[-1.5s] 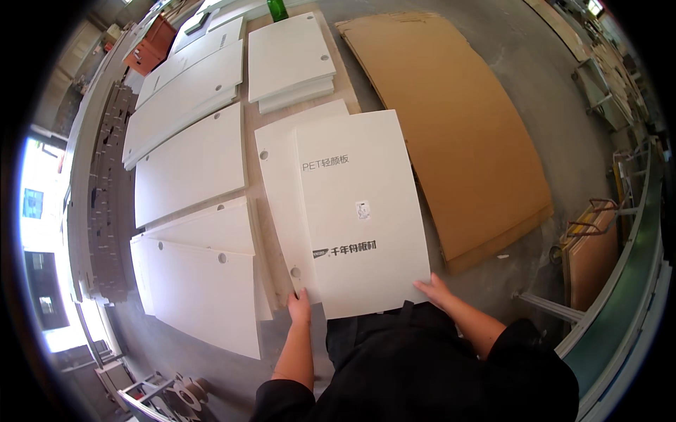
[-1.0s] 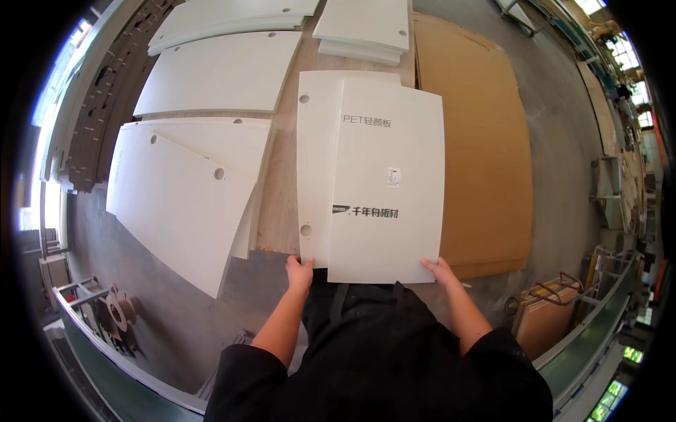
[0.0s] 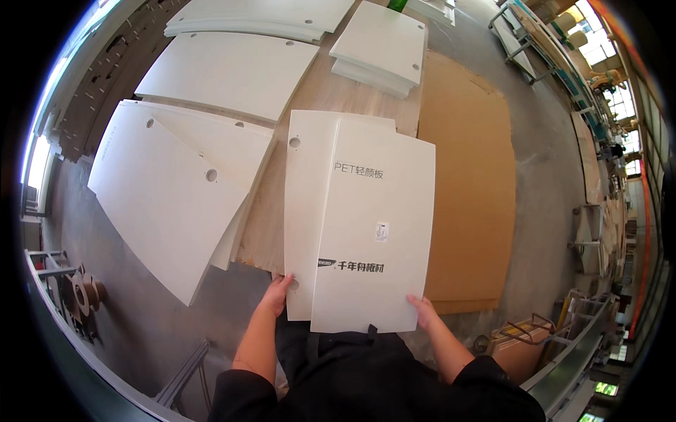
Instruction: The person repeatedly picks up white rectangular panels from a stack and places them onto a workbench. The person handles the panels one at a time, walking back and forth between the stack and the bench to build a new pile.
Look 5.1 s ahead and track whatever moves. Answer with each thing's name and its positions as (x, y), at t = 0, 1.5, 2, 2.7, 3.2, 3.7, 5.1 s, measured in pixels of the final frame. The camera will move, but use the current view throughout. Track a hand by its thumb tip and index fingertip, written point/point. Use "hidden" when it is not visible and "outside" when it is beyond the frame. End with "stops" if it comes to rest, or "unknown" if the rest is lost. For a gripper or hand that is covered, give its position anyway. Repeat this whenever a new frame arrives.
white panel with printed logo: (376, 224) (346, 219) (344, 253) (342, 242) (184, 265) (116, 360) (45, 177)
white panel with hinge holes: (306, 213) (285, 174) (287, 207) (273, 197) (98, 287) (110, 416) hidden
left hand: (291, 274)/(295, 275) (294, 282)/(292, 284) (283, 290)/(289, 292) (274, 273)/(278, 280) (185, 357)/(195, 341) (171, 416)/(169, 400) (40, 227)/(47, 221)
right hand: (409, 296)/(406, 292) (382, 285)/(381, 282) (377, 307)/(369, 307) (387, 278)/(380, 277) (282, 284)/(280, 270) (139, 338)/(144, 323) (59, 188)/(66, 186)

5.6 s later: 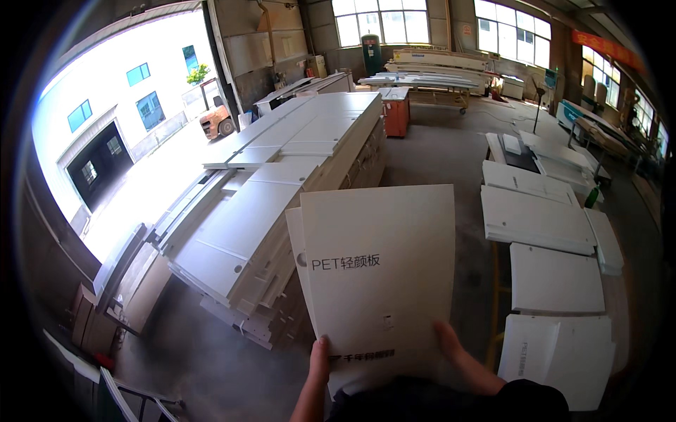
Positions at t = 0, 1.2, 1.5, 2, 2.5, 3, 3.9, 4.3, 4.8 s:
white panel with printed logo: (380, 287) (435, 141) (435, 123) (434, 106) (418, 96) (392, 101) (401, 162) (429, 201) (408, 283)
white panel with hinge holes: (298, 248) (407, 121) (414, 104) (415, 96) (398, 90) (372, 99) (442, 172) (489, 200) (491, 315)
left hand: (321, 337)/(332, 335) (397, 149)/(400, 158) (404, 127)/(409, 133) (410, 109)/(412, 116) (401, 100)/(402, 106) (399, 106)/(398, 111) (442, 156)/(438, 165) (456, 175)/(453, 186) (461, 258)/(452, 267)
right hand: (435, 324)/(429, 325) (452, 161)/(452, 167) (448, 137)/(448, 142) (448, 115)/(447, 121) (437, 105)/(435, 110) (413, 106)/(410, 114) (383, 151)/(384, 160) (387, 192)/(391, 206) (364, 251)/(367, 259)

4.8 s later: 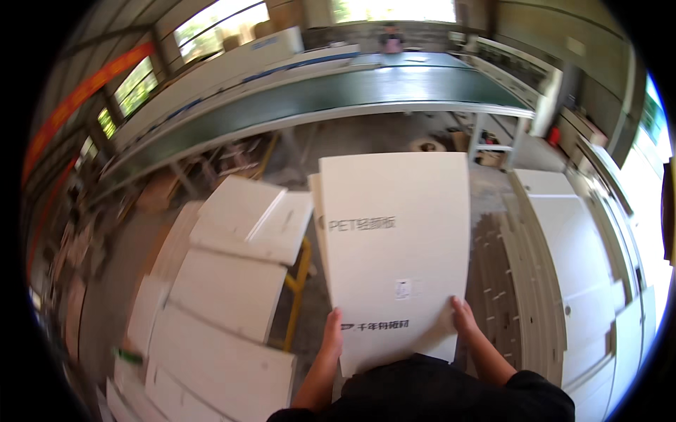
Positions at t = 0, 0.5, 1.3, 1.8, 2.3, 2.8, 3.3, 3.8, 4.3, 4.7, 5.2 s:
white panel with printed logo: (397, 258) (410, 157) (494, 125) (549, 140) (573, 177) (565, 202) (564, 204) (569, 201) (585, 228) (587, 235) (594, 240)
white panel with hinge holes: (317, 211) (362, 111) (482, 79) (548, 116) (602, 163) (601, 210) (597, 222) (581, 206) (564, 191) (568, 191) (571, 198)
left hand: (337, 302)/(347, 300) (360, 184)/(366, 191) (457, 113)/(463, 122) (520, 118)/(523, 129) (565, 152)/(561, 164) (575, 181)/(568, 187) (575, 192)/(567, 194) (568, 169)/(561, 173) (585, 193)/(577, 201) (587, 194)/(581, 203) (592, 199)/(587, 208)
right hand: (455, 288)/(448, 291) (452, 197)/(445, 203) (499, 154)/(496, 162) (535, 160)/(533, 169) (542, 174)/(541, 183) (539, 191)/(532, 199) (537, 181)/(534, 187) (539, 173)/(537, 180) (547, 205)/(546, 211) (546, 196)/(551, 205) (553, 203)/(554, 208)

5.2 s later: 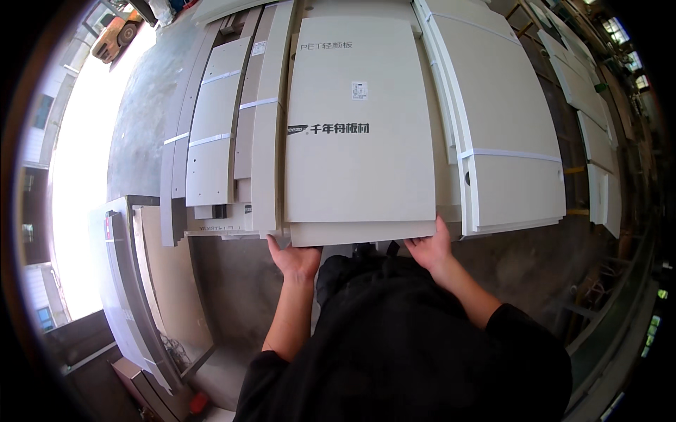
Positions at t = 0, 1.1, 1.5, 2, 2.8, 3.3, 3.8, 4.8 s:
white panel with printed logo: (359, 114) (362, 121) (362, 132) (354, 124) (371, 182) (362, 202) (363, 207) (444, 215)
white panel with hinge holes: (361, 233) (353, 228) (286, 160) (345, 233) (361, 299) (356, 315) (282, 138) hidden
left hand: (271, 232)/(296, 214) (278, 227)/(294, 222) (278, 218)/(293, 216) (278, 218)/(293, 217) (306, 245)/(319, 245) (306, 256)/(314, 251) (301, 239)/(309, 238) (329, 254)/(326, 236)
right hand: (435, 214)/(421, 212) (419, 204)/(421, 189) (428, 223)/(431, 208) (417, 214)/(421, 199) (431, 257)/(419, 259) (417, 267)/(406, 263) (419, 248)/(401, 250) (495, 322)/(492, 294)

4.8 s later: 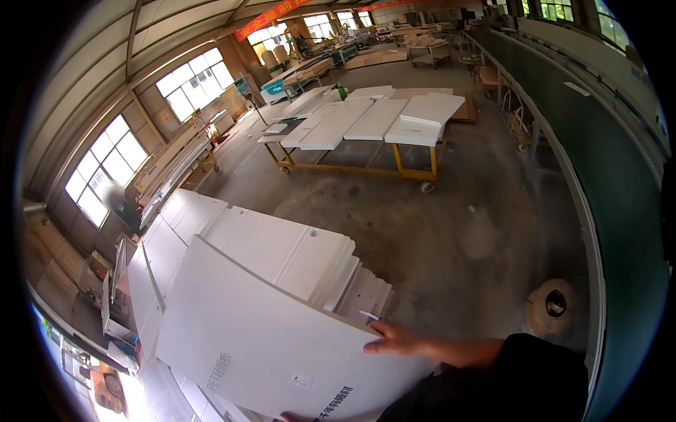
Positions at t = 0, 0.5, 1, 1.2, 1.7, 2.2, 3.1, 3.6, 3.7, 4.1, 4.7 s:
white panel with printed logo: (280, 348) (405, 224) (437, 141) (413, 131) (314, 150) (265, 159) (224, 155) (208, 159) (203, 162) (195, 166) (184, 177)
left hand: (281, 412)/(290, 408) (361, 283)/(368, 277) (387, 172)/(399, 178) (370, 156)/(380, 161) (300, 169)/(305, 175) (253, 172)/(257, 177) (213, 168)/(219, 171) (198, 169)/(203, 171) (195, 171)/(199, 173) (187, 174)/(191, 175) (178, 183)/(182, 185)
right hand: (367, 349)/(366, 335) (479, 256)/(473, 252) (482, 182)/(480, 188) (454, 162)/(455, 169) (354, 139)/(356, 147) (294, 143)/(296, 150) (241, 146)/(242, 150) (221, 149)/(221, 154) (216, 152)/(217, 156) (206, 157)/(207, 161) (191, 168)/(192, 171)

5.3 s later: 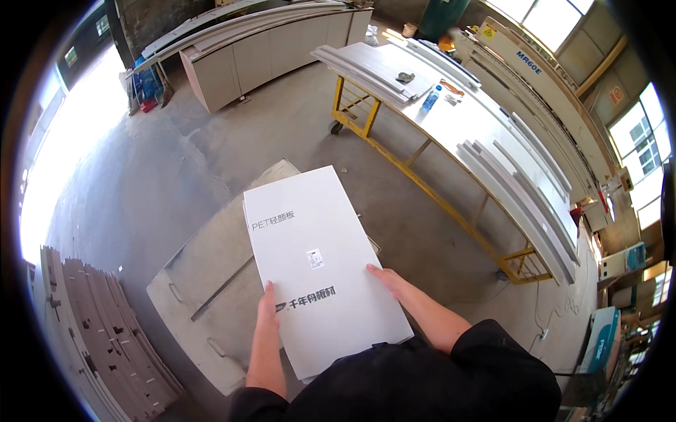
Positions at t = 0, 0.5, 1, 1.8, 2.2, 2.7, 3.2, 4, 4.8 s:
white panel with printed logo: (319, 266) (312, 247) (316, 246) (256, 301) (253, 305) (239, 316) (239, 316) (239, 316) (248, 331)
white panel with hinge holes: hidden hidden hidden (320, 239) (320, 240) (320, 239) (322, 242) (267, 288) (242, 306)
left hand: (269, 281)/(281, 285) (321, 323)/(328, 324) (324, 322)/(321, 326) (263, 373)/(276, 376) (255, 376)/(266, 383) (322, 327)/(315, 327) (320, 307)/(327, 312) (275, 356)/(283, 359) (248, 366)/(258, 365)
right hand: (368, 266)/(364, 277) (380, 256)/(380, 262) (377, 251)/(376, 233) (324, 309)/(310, 290) (346, 286)/(341, 266) (391, 247)/(393, 255) (385, 243)/(385, 256) (321, 271)/(331, 275) (297, 297)/(303, 302)

